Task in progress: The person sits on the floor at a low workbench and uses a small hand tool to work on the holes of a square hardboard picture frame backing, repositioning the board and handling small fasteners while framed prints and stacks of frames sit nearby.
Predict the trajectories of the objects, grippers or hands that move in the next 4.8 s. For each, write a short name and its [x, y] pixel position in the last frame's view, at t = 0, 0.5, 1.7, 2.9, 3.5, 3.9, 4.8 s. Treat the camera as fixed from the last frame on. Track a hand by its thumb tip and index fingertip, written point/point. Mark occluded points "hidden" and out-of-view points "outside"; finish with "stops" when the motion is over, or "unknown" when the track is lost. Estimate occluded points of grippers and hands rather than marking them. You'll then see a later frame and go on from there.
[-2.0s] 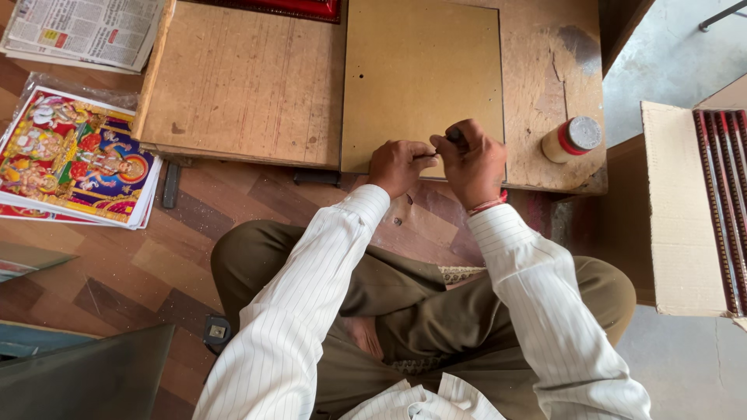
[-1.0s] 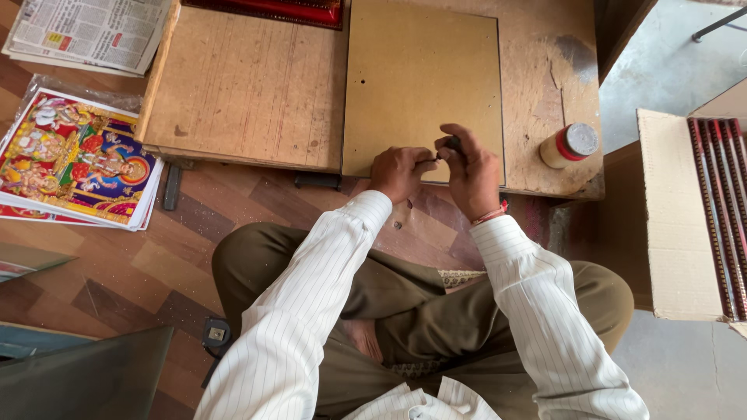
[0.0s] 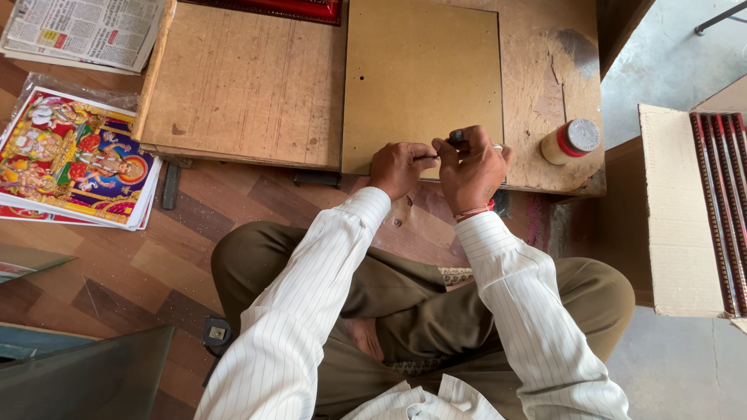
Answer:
brown hardboard frame backing: [423, 89] [423, 88] [368, 98] [377, 91] stops
small black-handled screwdriver: [454, 142] [464, 221] [460, 212] [388, 209] [398, 201] [424, 226] [432, 197]
left hand: [437, 162]/[434, 157] [347, 98]/[339, 89] [382, 165]/[381, 172] [369, 159]/[373, 167] [371, 168]/[374, 177] [410, 204]/[410, 197] [363, 151]/[365, 147]
right hand: [438, 141]/[457, 144] [478, 178]/[479, 176] [443, 207]/[442, 203] [382, 211]/[384, 202] [396, 201]/[392, 192] [426, 197]/[422, 200] [398, 194]/[383, 162]

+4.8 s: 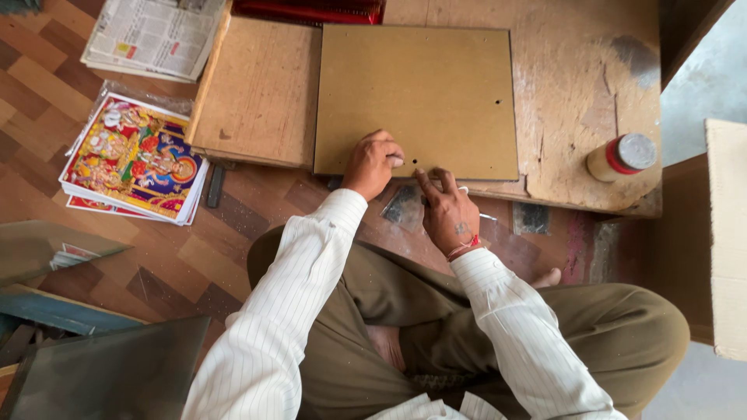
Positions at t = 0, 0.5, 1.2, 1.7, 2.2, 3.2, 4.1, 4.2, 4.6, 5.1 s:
small black-handled screwdriver: [465, 209] [462, 212] [463, 213] [466, 209] [445, 138] [422, 133] stops
left hand: [397, 160]/[399, 156] [396, 160]/[399, 162] [403, 159]/[400, 156] [406, 157]/[404, 155] [409, 156]/[410, 152] [419, 156]/[419, 148] stops
right hand: [430, 204]/[416, 171] [425, 204]/[416, 171] [429, 205]/[419, 170] [430, 201]/[422, 171] [434, 134]/[442, 101] [414, 136]/[414, 104] [419, 131]/[418, 106] [415, 131]/[422, 120] [425, 132]/[424, 102] [413, 135]/[423, 105]

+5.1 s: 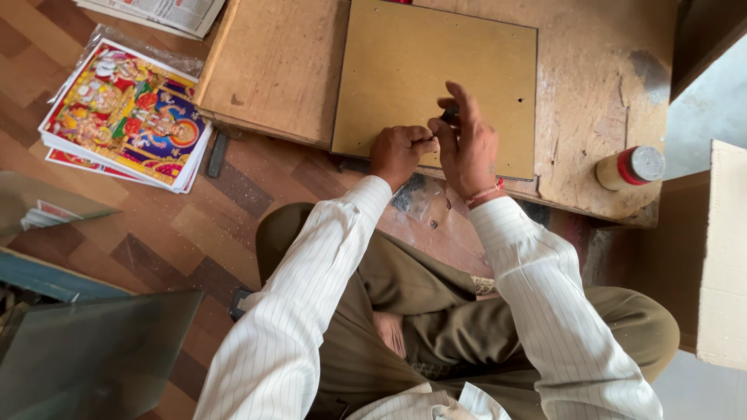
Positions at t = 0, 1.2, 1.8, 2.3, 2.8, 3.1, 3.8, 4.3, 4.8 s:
small black-handled screwdriver: [448, 120] [446, 121] [450, 122] [444, 124] [446, 118] [448, 119] [448, 122] [461, 129] [459, 189]
left hand: [439, 144]/[431, 140] [438, 144]/[434, 138] [441, 144]/[436, 139] [438, 146]/[433, 143] [439, 142]/[433, 139] [438, 144]/[433, 139] [439, 144]/[436, 140] [438, 147]/[437, 140] [424, 149]/[424, 146]
right hand: [438, 123]/[453, 94] [442, 118]/[443, 109] [444, 122]/[450, 115] [446, 118]/[440, 103] [441, 117]/[446, 99] [443, 119]/[447, 114] [449, 122]/[449, 111] [447, 114]/[468, 130] [459, 205]/[453, 199]

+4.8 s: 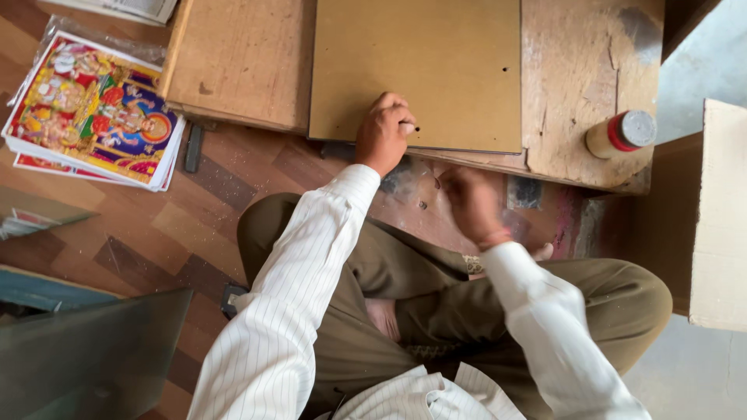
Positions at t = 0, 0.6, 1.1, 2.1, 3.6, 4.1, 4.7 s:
small black-handled screwdriver: [447, 168] [450, 218] [416, 192] [497, 146] [487, 149] [489, 140] [491, 138]
left hand: [408, 129]/[408, 125] [406, 157]/[411, 128] [382, 142]/[394, 124] [454, 141]/[456, 139] stops
right hand: [447, 184]/[441, 179] [410, 198]/[410, 199] [410, 190]/[411, 187] [488, 142]/[488, 138] [476, 147]/[476, 139] [480, 144]/[478, 140] [478, 140]/[479, 134]

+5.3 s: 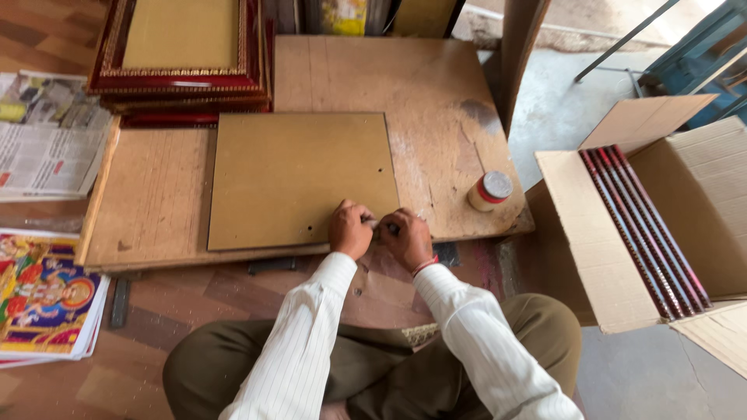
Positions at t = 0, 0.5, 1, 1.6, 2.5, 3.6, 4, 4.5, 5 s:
small black-handled screwdriver: [392, 229] [417, 229] [404, 229] [398, 228] [432, 209] [404, 215] [401, 212] [400, 207] [396, 201]
right hand: [384, 229]/[382, 224] [400, 226]/[412, 218] [384, 227]/[391, 226] [382, 225]/[388, 225] [427, 197]/[429, 185] [404, 217]/[407, 190] [401, 213]/[401, 188] [393, 209]/[402, 177] [396, 201]/[393, 170]

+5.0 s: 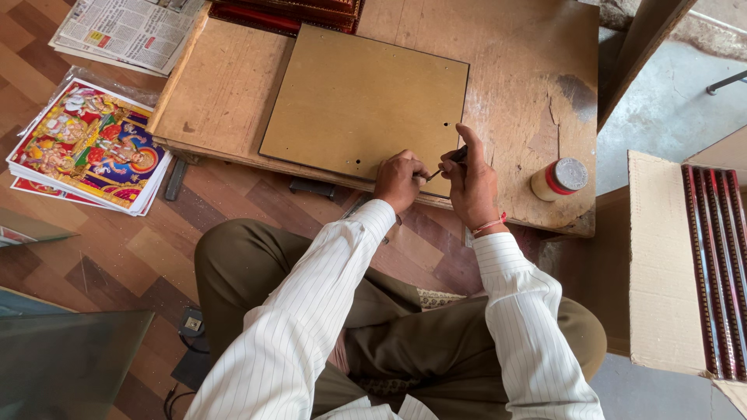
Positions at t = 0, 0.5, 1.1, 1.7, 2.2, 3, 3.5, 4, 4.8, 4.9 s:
small black-handled screwdriver: [453, 160] [455, 158] [454, 155] [454, 149] stops
left hand: [422, 179]/[427, 176] [436, 178]/[437, 167] [439, 173]/[437, 168] stops
right hand: [453, 160]/[461, 127] [447, 160]/[454, 143] [441, 154]/[447, 141] [436, 151]/[452, 152] [444, 150]/[443, 119] [441, 149]/[438, 126] [440, 151]/[438, 133] [445, 149]/[441, 130] [441, 148]/[450, 145] [447, 148]/[449, 124]

